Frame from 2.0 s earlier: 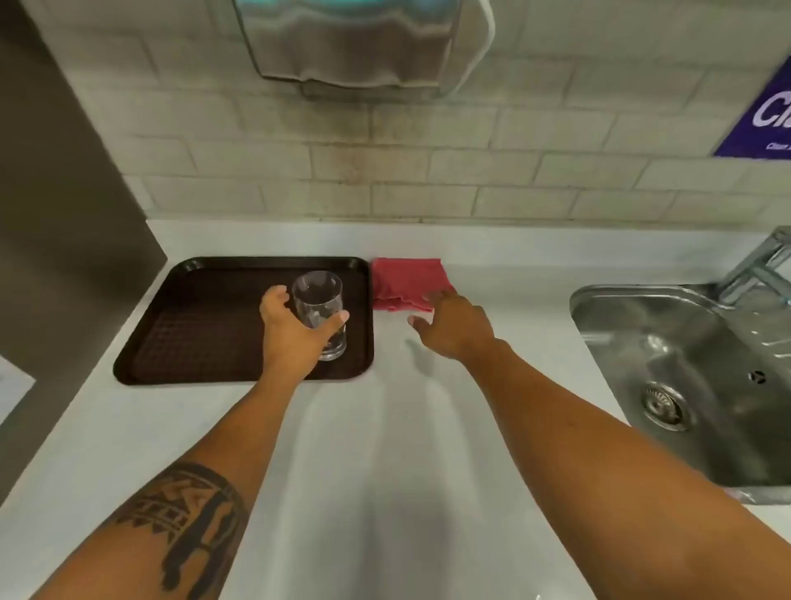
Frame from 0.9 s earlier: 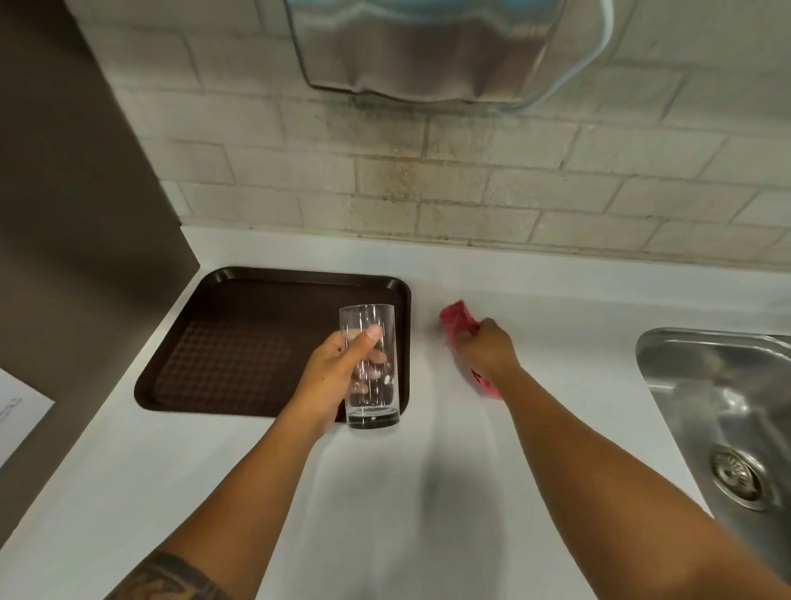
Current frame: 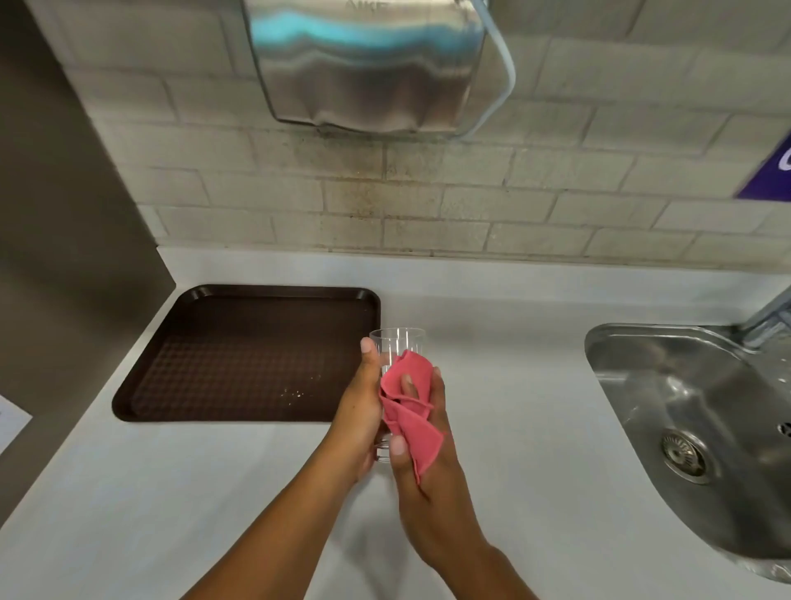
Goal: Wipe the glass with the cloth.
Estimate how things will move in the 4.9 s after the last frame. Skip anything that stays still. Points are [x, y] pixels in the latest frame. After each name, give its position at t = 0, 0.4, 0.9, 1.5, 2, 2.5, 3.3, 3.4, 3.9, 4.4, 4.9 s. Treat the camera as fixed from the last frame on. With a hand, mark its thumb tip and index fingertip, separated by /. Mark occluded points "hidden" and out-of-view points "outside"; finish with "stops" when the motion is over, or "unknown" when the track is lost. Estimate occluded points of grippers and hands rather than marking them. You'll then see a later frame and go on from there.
clear drinking glass: [395, 391] [402, 387] [397, 359] [395, 337] [415, 341] [409, 349] [424, 345] [429, 352] [415, 324] stops
pink cloth: [412, 406] [427, 327] [398, 387] [426, 392] [449, 382] [415, 315] [425, 305] [438, 286] [448, 372] [458, 361] [433, 336]
left hand: [369, 338]/[412, 366] [376, 326]/[414, 346] [395, 327]/[416, 371] [360, 282]/[409, 312] [388, 309]/[400, 318] [399, 320]/[412, 311] [402, 314]/[425, 299] [396, 312]/[426, 311] [385, 296]/[414, 301] [423, 300]/[415, 303] [410, 305]/[414, 305]
right hand: [392, 426]/[422, 375] [411, 337]/[403, 320] [372, 407]/[358, 375] [406, 376]/[389, 371] [418, 383]/[414, 380] [393, 325]/[440, 276] [402, 315]/[443, 253] [417, 284]/[445, 240] [417, 363]/[412, 344] [421, 363]/[425, 354] [404, 344]/[449, 285]

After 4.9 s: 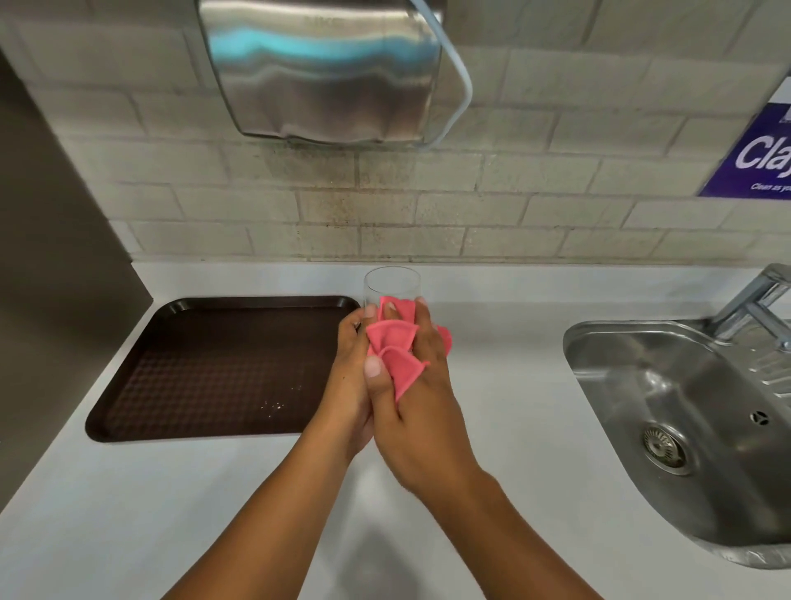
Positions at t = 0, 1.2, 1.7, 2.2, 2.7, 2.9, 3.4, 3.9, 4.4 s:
clear drinking glass: [392, 332] [403, 345] [402, 336] [401, 337] [403, 339] [404, 338] [407, 345] [398, 335] [410, 336]
pink cloth: [399, 344] [430, 314] [424, 381] [407, 370] [439, 327] [408, 376] [430, 302] [431, 383] [421, 369]
left hand: [380, 313]/[386, 313] [379, 318]/[393, 314] [374, 307]/[392, 303] [376, 307]/[402, 331] [376, 297]/[400, 312] [374, 299]/[395, 310] [371, 299]/[398, 302] [363, 304]/[404, 317] [391, 301]/[414, 313]
right hand: [369, 354]/[414, 292] [425, 287]/[403, 322] [415, 375]/[397, 366] [385, 393]/[398, 326] [429, 317]/[404, 318] [385, 384]/[426, 330] [420, 293]/[410, 276] [414, 377]/[398, 366] [402, 385]/[434, 320]

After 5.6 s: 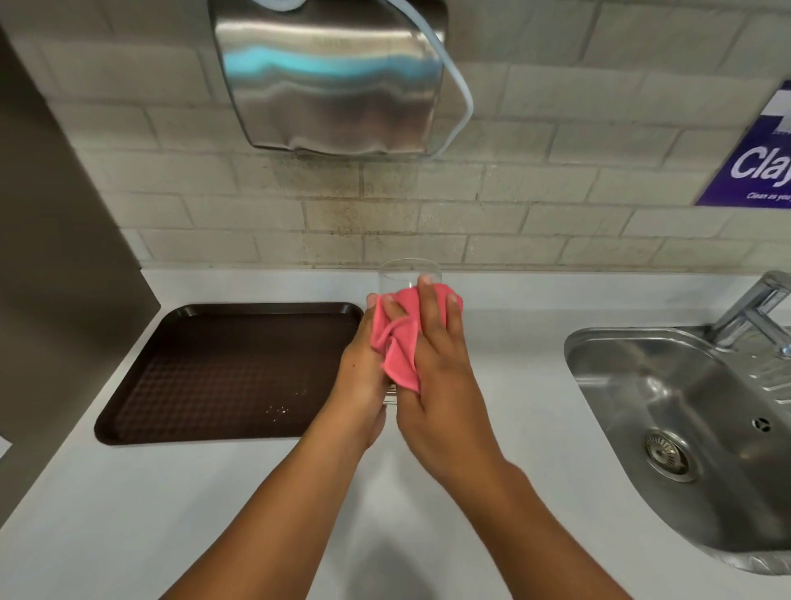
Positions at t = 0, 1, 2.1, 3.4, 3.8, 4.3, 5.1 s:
clear drinking glass: [409, 330] [409, 338] [412, 342] [419, 328] [418, 333] [408, 329] [420, 344]
pink cloth: [407, 330] [404, 364] [446, 370] [425, 362] [451, 297] [435, 384] [421, 332]
left hand: [389, 305]/[425, 314] [378, 311]/[422, 332] [369, 304]/[397, 318] [382, 304]/[412, 314] [378, 293]/[409, 296] [370, 293]/[391, 298] [392, 314]/[430, 320]
right hand: [405, 365]/[389, 291] [384, 380]/[398, 312] [406, 373]/[404, 354] [397, 385]/[417, 318] [449, 272]/[411, 286] [436, 344]/[412, 339] [399, 341]/[432, 279]

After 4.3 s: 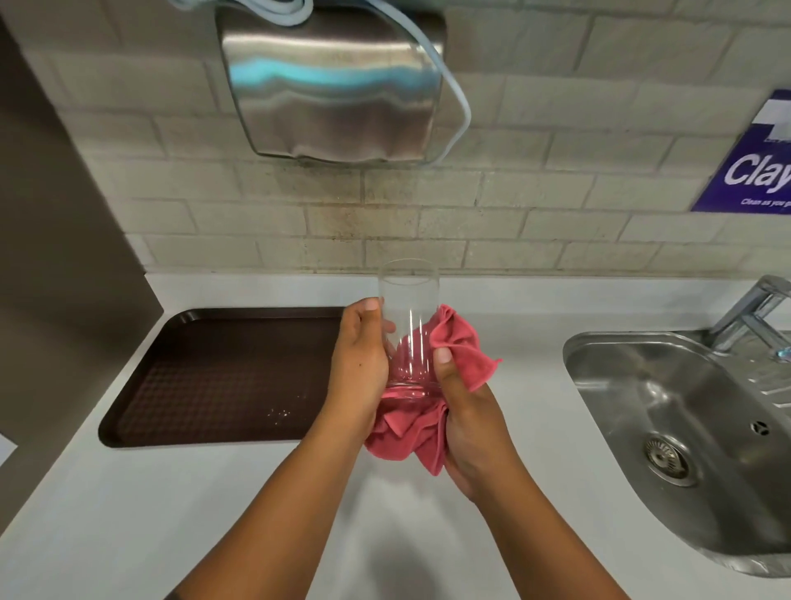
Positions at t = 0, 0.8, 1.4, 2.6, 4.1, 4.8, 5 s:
clear drinking glass: [409, 332] [420, 347] [429, 369] [410, 352] [420, 336] [409, 338] [423, 330]
pink cloth: [435, 386] [421, 333] [496, 313] [493, 292] [442, 400] [430, 383] [422, 332]
left hand: [372, 297]/[392, 301] [394, 318]/[431, 323] [420, 319]/[435, 339] [405, 297]/[431, 321] [398, 296]/[423, 299] [382, 300]/[398, 294] [408, 335]/[434, 325]
right hand: [436, 346]/[413, 341] [400, 343]/[432, 283] [511, 282]/[477, 282] [512, 265]/[481, 260] [415, 362]/[412, 345] [397, 395]/[434, 331] [396, 345]/[411, 277]

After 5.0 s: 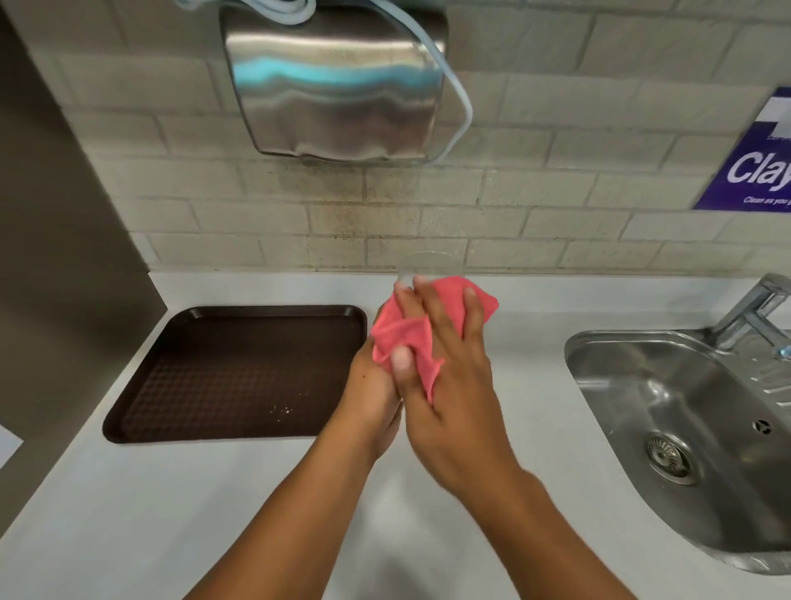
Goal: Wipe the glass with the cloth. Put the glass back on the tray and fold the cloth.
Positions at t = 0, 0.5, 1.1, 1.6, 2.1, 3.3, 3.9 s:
clear drinking glass: [424, 327] [403, 317] [420, 329] [419, 331] [354, 333] [331, 361] [331, 361]
pink cloth: [423, 328] [434, 364] [456, 326] [438, 413] [467, 435] [432, 344] [438, 338]
left hand: [409, 332]/[435, 322] [372, 285]/[397, 278] [387, 296]/[412, 291] [419, 316]/[409, 291] [369, 332]/[329, 289] [411, 291]/[426, 324] [418, 305]/[411, 269]
right hand: [397, 340]/[412, 274] [417, 348]/[421, 301] [456, 294]/[422, 292] [445, 364]/[418, 352] [473, 398]/[449, 388] [443, 297]/[414, 296] [445, 291]/[434, 279]

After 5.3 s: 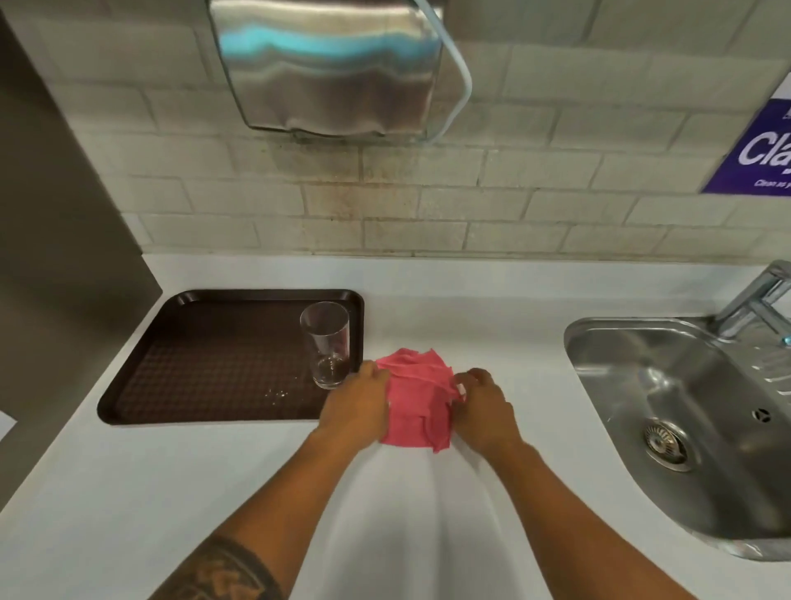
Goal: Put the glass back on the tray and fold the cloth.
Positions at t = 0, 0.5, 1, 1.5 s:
pink cloth: [417, 396] [413, 373] [406, 327] [403, 305]
left hand: [383, 401]/[384, 381] [402, 410]/[400, 371] [401, 358]/[392, 325] [397, 334]/[390, 303]
right hand: [455, 402]/[453, 385] [406, 406]/[414, 373] [406, 357]/[410, 327] [402, 338]/[406, 306]

